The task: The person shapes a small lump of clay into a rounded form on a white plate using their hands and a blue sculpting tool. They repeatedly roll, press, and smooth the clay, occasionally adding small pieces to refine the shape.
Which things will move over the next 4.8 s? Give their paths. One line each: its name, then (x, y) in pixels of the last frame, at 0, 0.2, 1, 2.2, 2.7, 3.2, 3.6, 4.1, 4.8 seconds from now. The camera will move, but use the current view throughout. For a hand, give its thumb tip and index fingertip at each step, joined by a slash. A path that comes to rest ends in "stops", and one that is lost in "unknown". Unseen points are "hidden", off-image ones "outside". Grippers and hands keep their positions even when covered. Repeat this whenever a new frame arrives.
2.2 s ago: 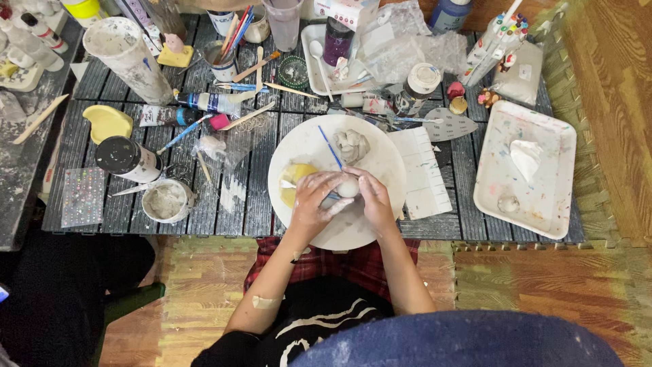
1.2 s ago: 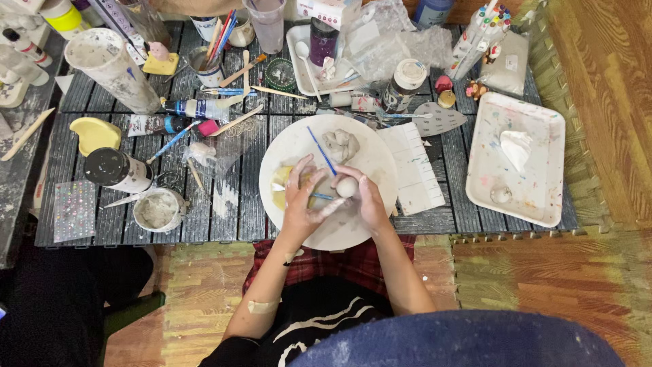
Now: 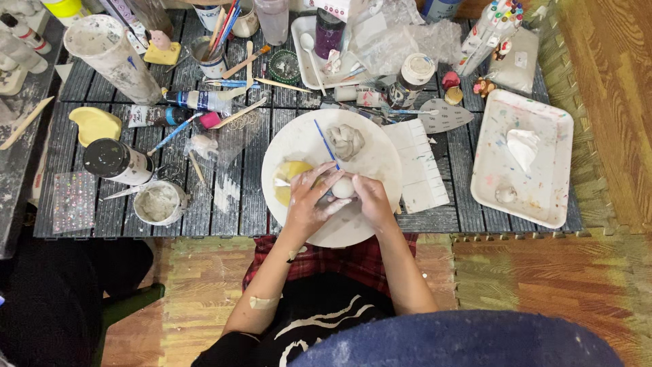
smooth clay ball: (342, 188) (341, 187) (345, 187) (333, 187) (338, 186) (339, 189) (288, 163) (326, 193) (292, 192)
rough clay lump: (345, 141) (345, 141) (345, 141) (345, 141) (345, 141) (345, 141) (345, 141) (349, 137) (365, 180)
thin dark blue brush: (328, 146) (328, 146) (328, 146) (328, 146) (328, 146) (328, 146) (328, 146) (328, 152) (346, 177)
round yellow sponge: (290, 178) (290, 178) (290, 178) (290, 178) (290, 178) (290, 178) (290, 178) (285, 174) (307, 146)
light blue brush with white bristles: (284, 183) (284, 183) (284, 183) (284, 183) (284, 183) (284, 183) (284, 183) (291, 178) (309, 160)
left hand: (348, 203)/(341, 171) (348, 202)/(339, 170) (346, 202)/(339, 175) (345, 197)/(331, 168) (345, 200)/(329, 167) (347, 203)/(333, 173) (300, 179)/(284, 148) (335, 206)/(321, 177) (294, 197)/(292, 174)
right hand: (355, 176)/(338, 174) (350, 182)/(338, 173) (359, 174)/(340, 174) (346, 187)/(340, 170) (343, 189)/(342, 167) (346, 186)/(340, 170) (355, 165)/(356, 145) (343, 141)/(346, 127) (404, 159)/(396, 151)

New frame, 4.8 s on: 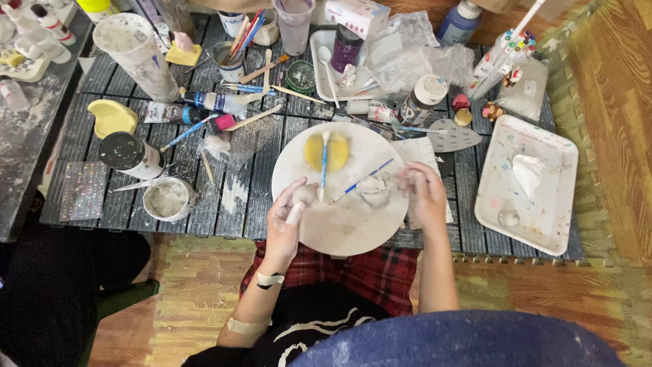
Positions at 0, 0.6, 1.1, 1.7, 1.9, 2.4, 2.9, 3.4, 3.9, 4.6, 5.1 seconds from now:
smooth clay ball: (304, 196) (310, 200) (308, 187) (313, 193) (315, 200) (319, 215) (327, 213) (335, 212) stops
small clay piece: hidden hidden (401, 216) (398, 217) (388, 223) (383, 221) (391, 204) (382, 212) (381, 203) (385, 208) (389, 203)
left hand: (305, 201)/(305, 178) (322, 214)/(305, 183) (305, 188)/(314, 167) (331, 209)/(315, 174) (331, 213)/(321, 184) (323, 233)/(322, 198) (336, 226)/(332, 195) (347, 231)/(339, 207) (345, 224)/(334, 198) (346, 227)/(336, 196) (345, 230)/(337, 198)
right hand: (415, 172)/(407, 164) (383, 199)/(390, 177) (430, 212)/(406, 212) (403, 215)/(392, 204) (389, 215)/(380, 215) (389, 210)/(380, 212) (401, 200)/(401, 190) (390, 203)/(385, 202) (386, 197)/(381, 190) (386, 200)/(378, 208) (395, 199)/(391, 191)

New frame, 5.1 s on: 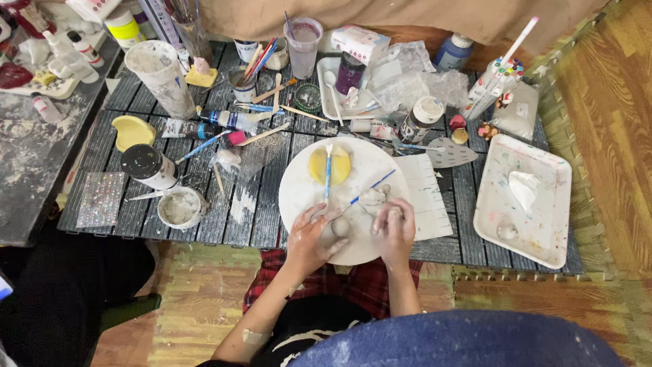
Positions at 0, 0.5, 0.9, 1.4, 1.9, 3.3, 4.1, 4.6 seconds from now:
thin dark blue brush: (368, 191) (368, 191) (368, 191) (368, 191) (371, 194) (276, 24) (298, 37) (298, 37)
left hand: (346, 242)/(338, 211) (345, 242)/(338, 209) (343, 242)/(337, 212) (345, 240)/(337, 215) (347, 211)/(359, 190) (286, 40)/(272, 20) (331, 222)/(330, 205) (333, 219)/(331, 201)
right hand: (394, 213)/(389, 205) (394, 217)/(383, 223) (390, 216)/(387, 208) (390, 215)/(383, 214) (388, 215)/(381, 214) (378, 222)/(373, 213) (391, 210)/(381, 217) (383, 216)/(385, 206)

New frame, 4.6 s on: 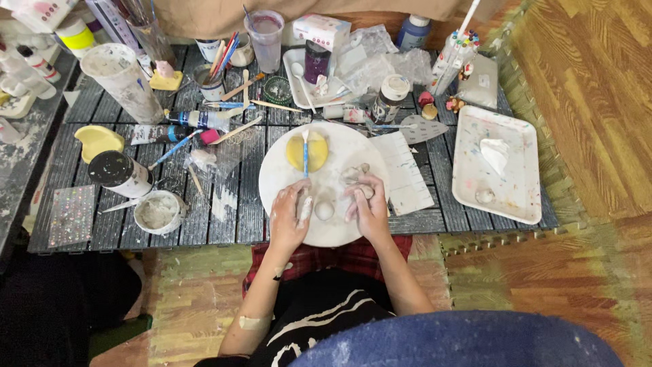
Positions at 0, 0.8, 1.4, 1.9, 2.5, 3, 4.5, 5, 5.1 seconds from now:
small clay piece: (365, 192) (361, 196) (358, 205) (350, 204) (355, 203) (356, 204) (364, 206) (340, 207) (333, 210)
left hand: (310, 199)/(307, 182) (314, 200)/(308, 180) (309, 194)/(302, 176) (306, 198)/(304, 182) (306, 198)/(303, 185) (306, 200)/(303, 186) (312, 212)/(310, 198) (329, 224)/(330, 197) (327, 223)/(328, 200)
right hand: (360, 193)/(361, 183) (355, 192)/(349, 185) (349, 201)/(343, 198) (344, 202)/(338, 203) (349, 200)/(346, 197) (363, 196)/(358, 202) (373, 193)/(363, 193) (339, 219)/(344, 195) (329, 224)/(333, 207)

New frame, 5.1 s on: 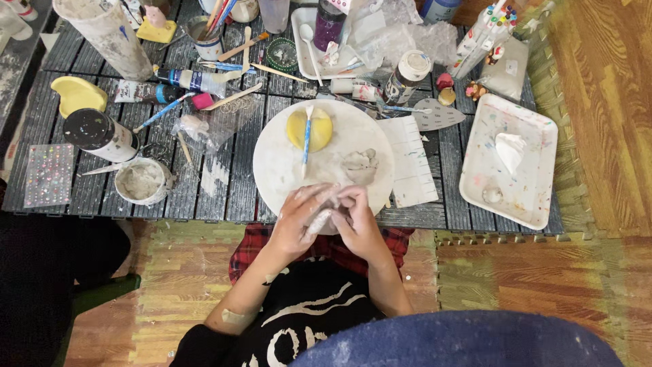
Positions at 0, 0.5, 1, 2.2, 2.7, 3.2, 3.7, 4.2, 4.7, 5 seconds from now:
small clay piece: (337, 198) (337, 198) (326, 193) (331, 198) (334, 203) (329, 209) (319, 204) (314, 204) (296, 221) (306, 222)
small white cup of clay slip: (144, 180) (144, 180) (144, 180) (144, 180) (144, 180) (144, 180) (144, 180) (144, 180) (145, 178) (226, 182)
left hand: (330, 212)/(333, 188) (328, 213)/(326, 201) (318, 204)/(318, 194) (322, 206)/(321, 194) (326, 216)/(326, 202) (332, 223)/(327, 192) (318, 206)/(316, 194) (212, 194)/(167, 177) (179, 180)/(99, 168) (250, 192)/(196, 161)
right hand: (332, 212)/(338, 194) (346, 199)/(346, 194) (330, 205)/(331, 193) (334, 209)/(335, 189) (342, 205)/(340, 192) (338, 210)/(333, 194) (320, 218)/(328, 183) (312, 206)/(310, 194) (298, 218)/(292, 212) (308, 218)/(303, 211)

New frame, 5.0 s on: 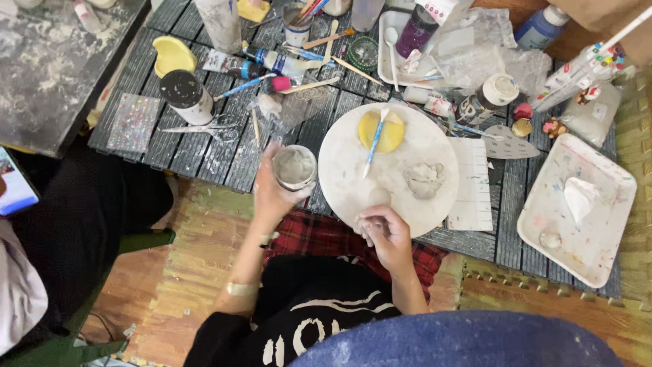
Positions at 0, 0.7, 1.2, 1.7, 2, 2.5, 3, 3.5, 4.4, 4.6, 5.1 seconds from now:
small clay piece: (363, 225) (292, 156) (291, 155) (319, 145) (398, 160) (387, 200) (382, 195) (396, 199) (398, 202) (399, 202) (391, 204)
left hand: (315, 183)/(273, 142) (317, 177)/(265, 152) (317, 177)/(268, 153) (320, 182)/(265, 154) (339, 197)/(317, 172) (388, 210)/(391, 194) (380, 201)/(381, 188) (388, 208)/(391, 193) (390, 210)/(391, 201) (390, 215)/(395, 202) (380, 211)/(383, 199)
right hand: (366, 222)/(363, 213) (293, 159)/(290, 150) (289, 157)/(291, 149) (328, 141)/(321, 136) (402, 165)/(396, 158) (392, 205)/(392, 194) (406, 197)/(417, 190) (398, 209)/(403, 202) (398, 207)/(405, 209) (398, 207)/(407, 208) (397, 211)/(399, 205)

